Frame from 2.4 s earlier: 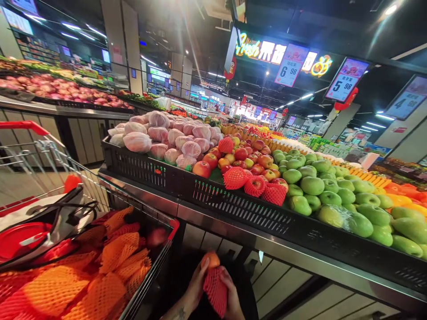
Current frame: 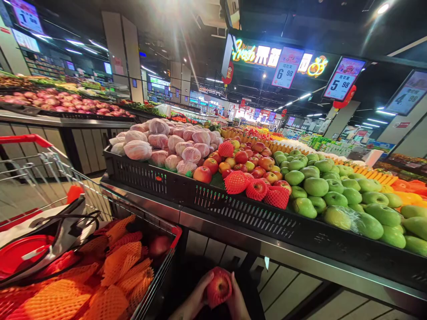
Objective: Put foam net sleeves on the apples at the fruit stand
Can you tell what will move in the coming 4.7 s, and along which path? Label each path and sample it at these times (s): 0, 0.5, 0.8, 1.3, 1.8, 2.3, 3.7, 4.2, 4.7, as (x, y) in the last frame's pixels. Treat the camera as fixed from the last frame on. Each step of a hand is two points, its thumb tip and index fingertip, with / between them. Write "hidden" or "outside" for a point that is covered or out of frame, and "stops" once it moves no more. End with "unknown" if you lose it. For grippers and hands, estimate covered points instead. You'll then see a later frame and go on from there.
red apple: (220, 286) (222, 279) (219, 280) (225, 277) (224, 274) (216, 267) (256, 162) stops
red foam net sleeve: (218, 291) (220, 283) (218, 284) (223, 281) (222, 279) (217, 269) (256, 160) stops
right hand: (231, 274)/(219, 274) (224, 280)/(221, 269) (224, 283)/(220, 272) (232, 275)/(223, 269) (226, 286)/(223, 271) (234, 282)/(223, 268) (235, 274)/(222, 266) stops

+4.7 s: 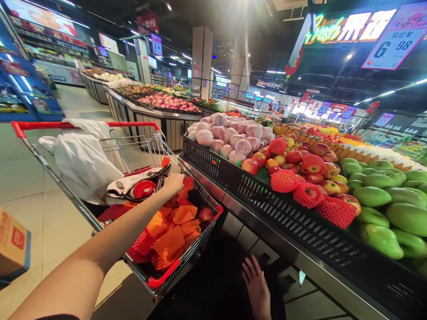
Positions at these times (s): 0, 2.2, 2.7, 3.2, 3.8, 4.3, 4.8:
red apple: (250, 166) (249, 212) (243, 261) (245, 264) (246, 278) stops
red foam net sleeve: (187, 184) (251, 277) (238, 295) (247, 283) (246, 286) (249, 285) (247, 282)
left hand: (184, 181)/(184, 183) (253, 217)/(242, 202) (237, 251)/(249, 268) (241, 257)/(248, 264) (244, 262)/(250, 272) (244, 277)/(247, 278) (241, 263)/(247, 274)
right hand: (264, 270)/(253, 258) (252, 273)/(254, 261) (242, 289)/(242, 280) (251, 272)/(250, 269) (254, 271)/(253, 269) (259, 271)/(257, 272) (257, 266)/(251, 274)

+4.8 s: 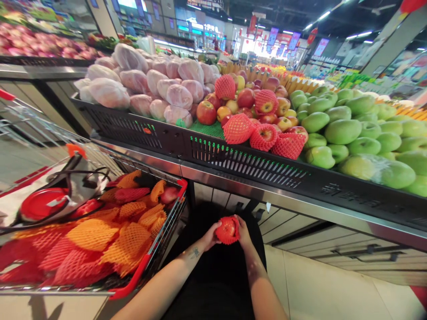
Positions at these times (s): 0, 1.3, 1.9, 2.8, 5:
red apple: (228, 229) (232, 222) (224, 218) (181, 155) (208, 123)
red foam net sleeve: (228, 230) (230, 225) (225, 220) (186, 149) (208, 123)
left hand: (219, 219)/(228, 223) (219, 219)/(220, 218) (229, 228)/(218, 207) (203, 155)/(166, 154) (117, 184)/(128, 177)
right hand: (233, 216)/(230, 222) (234, 223)/(232, 216) (236, 217)/(232, 213) (244, 216)/(240, 213) (245, 214)/(239, 212)

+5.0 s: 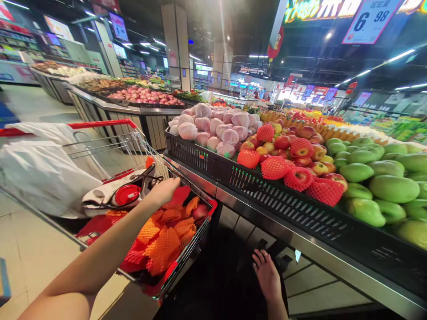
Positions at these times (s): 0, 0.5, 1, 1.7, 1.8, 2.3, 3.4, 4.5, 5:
red apple: hidden hidden hidden hidden hidden hidden hidden (288, 171) (257, 240)
red foam net sleeve: hidden (265, 278) (262, 263) (262, 268) (262, 270) (264, 271) (265, 269) (266, 264) (266, 272)
left hand: (174, 193)/(181, 189) (258, 261)/(266, 266) (257, 247)/(260, 245) (267, 257)/(264, 257) (271, 260)/(265, 259) (272, 245)/(279, 243) (264, 159)/(275, 156) (292, 170)/(283, 164) (248, 230)/(265, 241)

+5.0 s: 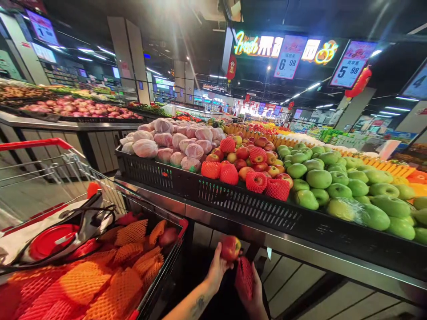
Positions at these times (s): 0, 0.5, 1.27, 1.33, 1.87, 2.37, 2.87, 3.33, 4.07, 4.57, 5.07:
red apple: (230, 248) (228, 262) (226, 263) (227, 263) (226, 273) (227, 285) (222, 267) (227, 273) (235, 268) (238, 268) (233, 272)
red foam net sleeve: (244, 278) (226, 286) (224, 290) (225, 289) (229, 287) (227, 289) (221, 272) (225, 276) (234, 269) (235, 267) (231, 269)
left hand: (220, 241)/(238, 247) (226, 264)/(232, 262) (225, 266)/(228, 259) (225, 267)/(228, 260) (226, 272)/(233, 267) (223, 272)/(234, 278) (213, 253)/(227, 261) (217, 256)/(232, 267) (225, 264)/(230, 269) (228, 270)/(225, 274) (221, 260)/(226, 266)
right hand: (250, 263)/(242, 261) (233, 272)/(230, 273) (228, 286)/(228, 279) (227, 281)/(229, 276) (237, 267)/(235, 270) (234, 267)/(232, 271) (229, 269)/(228, 261) (234, 268)/(229, 264) (235, 272)/(237, 259) (234, 274)/(237, 259) (235, 278)/(233, 263)

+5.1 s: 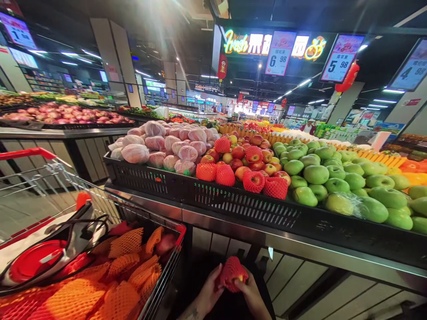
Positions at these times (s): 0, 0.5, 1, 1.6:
left hand: (222, 265)/(227, 270) (226, 268)/(227, 270) (235, 282)/(232, 279) (238, 290)/(229, 260)
right hand: (237, 282)/(235, 266) (245, 278)/(240, 268) (244, 277)/(241, 267) (235, 282)/(236, 264)

